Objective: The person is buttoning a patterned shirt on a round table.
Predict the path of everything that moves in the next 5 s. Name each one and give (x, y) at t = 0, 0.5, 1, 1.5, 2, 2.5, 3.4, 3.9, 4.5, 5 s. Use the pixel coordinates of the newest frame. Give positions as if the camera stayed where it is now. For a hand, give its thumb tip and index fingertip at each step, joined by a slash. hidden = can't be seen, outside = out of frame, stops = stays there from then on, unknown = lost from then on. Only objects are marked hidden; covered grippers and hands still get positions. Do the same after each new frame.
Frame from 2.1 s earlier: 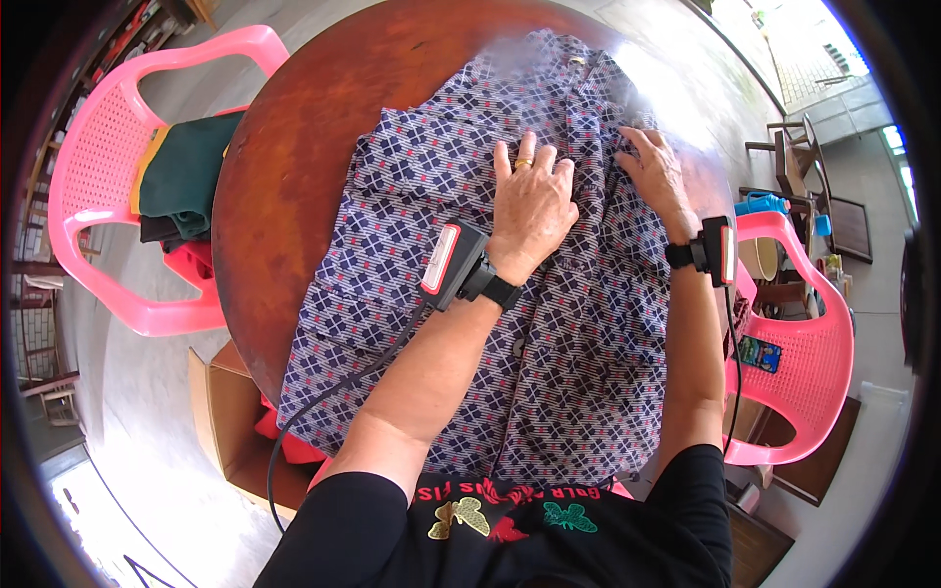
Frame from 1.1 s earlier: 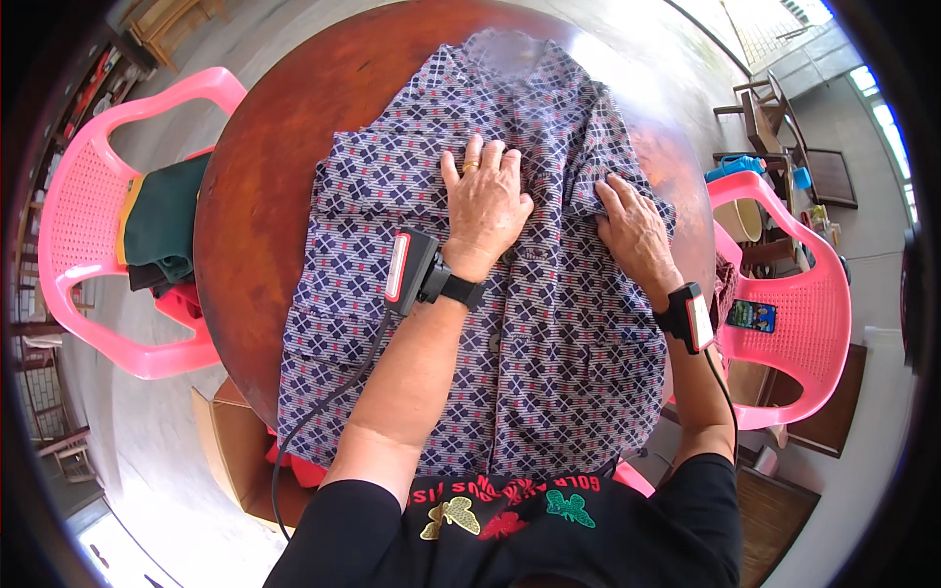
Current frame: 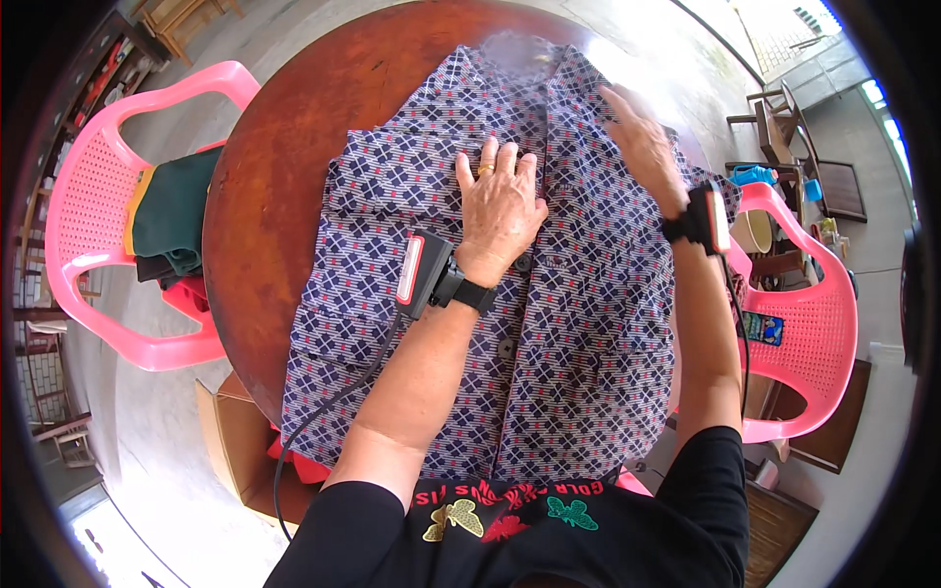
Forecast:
left hand: (535, 198)/(528, 154) (539, 199)/(534, 156) (536, 199)/(529, 158) (543, 202)/(533, 158) (527, 177)/(531, 166) (534, 182)/(534, 174) (524, 172)/(518, 168) (529, 169)/(525, 166) stops
right hand: (604, 125)/(604, 90) (574, 99)/(570, 83) (595, 98)/(600, 80) (559, 109)/(560, 84) (573, 115)/(570, 83) (542, 199)/(570, 182) (538, 198)/(562, 185) (569, 189)/(571, 187) (555, 189)/(555, 181) (553, 179)/(546, 180)

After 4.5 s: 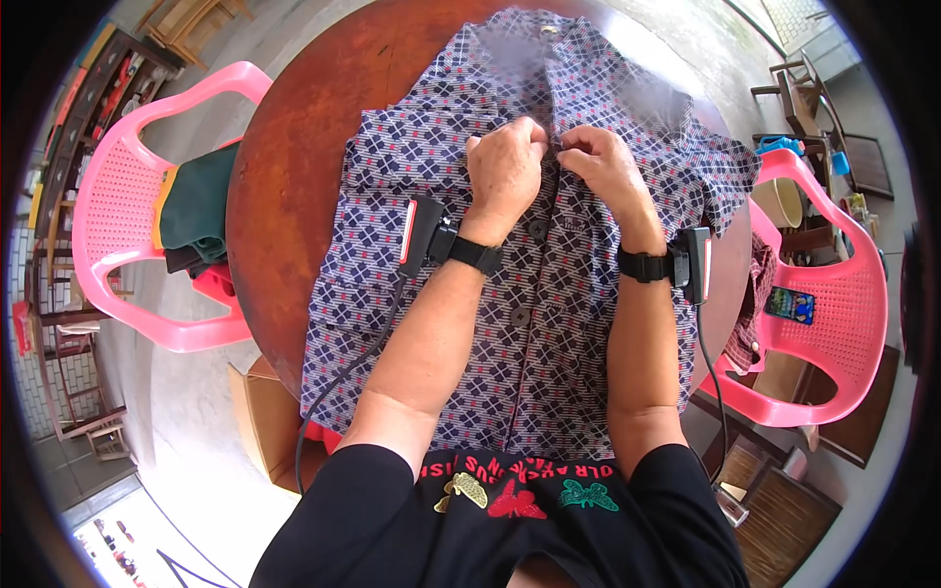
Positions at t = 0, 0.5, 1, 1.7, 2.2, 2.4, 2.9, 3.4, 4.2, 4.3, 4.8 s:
left hand: (542, 140)/(537, 135) (538, 141)/(534, 135) (534, 137)/(533, 131) (541, 140)/(529, 135) (530, 144)/(525, 132) (529, 143)/(522, 129) (532, 143)/(519, 129) (522, 144)/(517, 123) (534, 155)/(525, 130) stops
right hand: (564, 157)/(565, 150) (561, 147)/(555, 149) (549, 157)/(554, 150) (545, 165)/(549, 156) (546, 167)/(557, 156) (548, 162)/(555, 152) (549, 153)/(549, 147) (545, 165)/(557, 153) (549, 146)/(555, 147) stops

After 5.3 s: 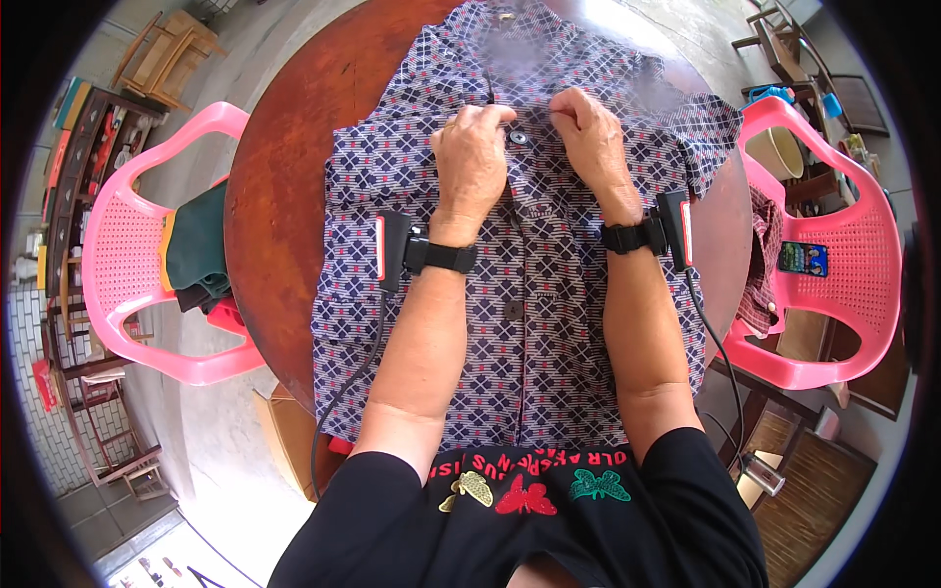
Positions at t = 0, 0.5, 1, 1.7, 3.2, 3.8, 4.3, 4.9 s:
left hand: (496, 133)/(508, 103) (487, 136)/(461, 107) (473, 142)/(449, 104) (424, 111)/(419, 105) (313, 93)/(326, 86) (295, 93)/(290, 90) (318, 124)/(310, 125) (170, 175)/(165, 167)
right hand: (550, 118)/(554, 108) (578, 147)/(578, 110) (583, 134)/(587, 111) (593, 124)/(591, 114) (579, 135)/(578, 124) stops

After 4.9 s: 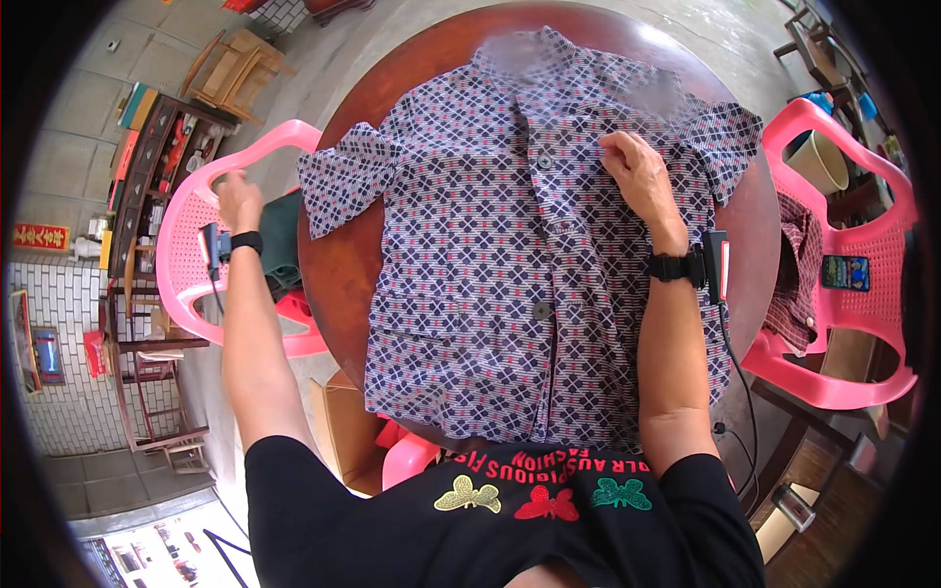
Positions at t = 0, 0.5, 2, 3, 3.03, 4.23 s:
left hand: (247, 181)/(243, 174) (323, 164)/(323, 179) (240, 164)/(232, 155) (464, 95)/(428, 78) (464, 94)/(429, 77) (626, 297)/(615, 241)
right hand: (610, 156)/(607, 144) (612, 157)/(609, 146) (610, 156)/(608, 144) (609, 171)/(607, 152) (609, 173)/(607, 152) (763, 92)/(731, 59)

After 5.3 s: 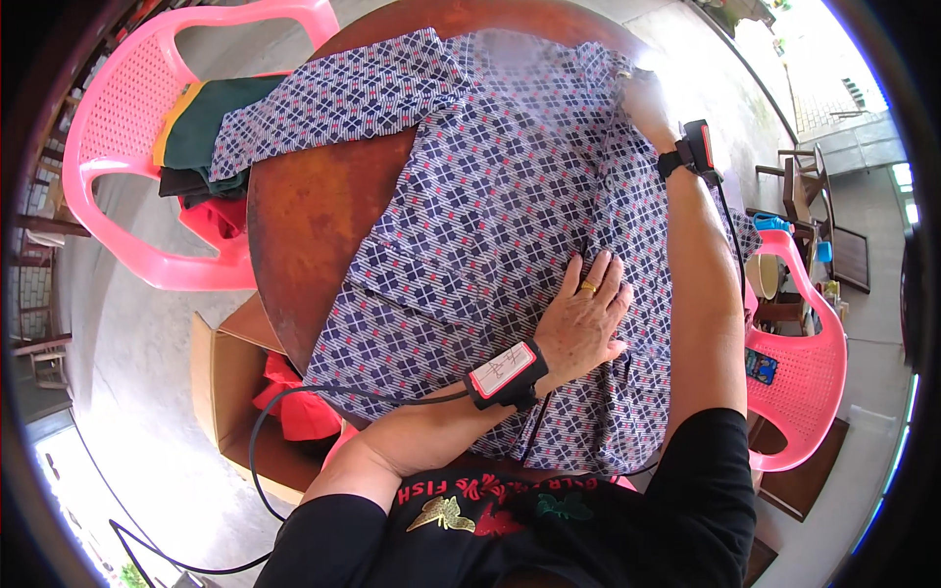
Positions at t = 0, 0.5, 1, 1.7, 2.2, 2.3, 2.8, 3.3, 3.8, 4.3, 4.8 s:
navy patterned button-up shirt: (537, 243) (536, 248) (549, 262) (551, 271) (551, 271) (550, 273) (552, 273) (546, 282) (528, 270) (533, 287) (547, 295)
left hand: (618, 345)/(629, 288) (610, 337)/(617, 280) (600, 324)/(609, 269) (518, 445)/(542, 430) (524, 436)/(546, 428) (528, 433)/(550, 426) (532, 427)/(546, 422) (528, 464)/(531, 451) (439, 324)/(444, 298) (318, 329)/(309, 300) (519, 252)/(530, 230)
right hand: (623, 90)/(623, 90) (642, 152)/(647, 126) (633, 416)/(666, 381) (645, 416)/(668, 385) (649, 418)/(664, 384) (650, 418)/(664, 384) (653, 417)/(665, 384) (652, 414)/(665, 382) (664, 412)/(682, 380) (656, 420)/(675, 380) (635, 324)/(639, 296)

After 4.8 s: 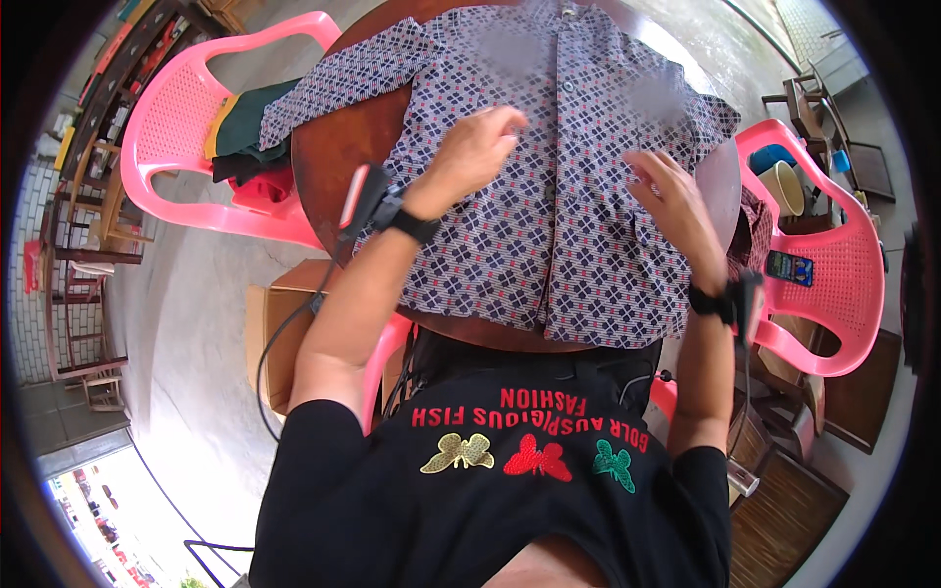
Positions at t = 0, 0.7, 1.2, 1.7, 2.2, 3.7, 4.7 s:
left hand: (514, 134)/(520, 119) (552, 126)/(554, 116) (555, 136)/(554, 130) (557, 134)/(556, 130) (564, 133)/(564, 128) (554, 140)/(547, 129) (554, 137)/(559, 125)
right hand: (634, 187)/(630, 161) (581, 141)/(587, 140) (575, 149)/(578, 143) (582, 141)/(581, 141) (582, 139)/(581, 140) (572, 136)/(577, 135) (568, 132)/(576, 137)

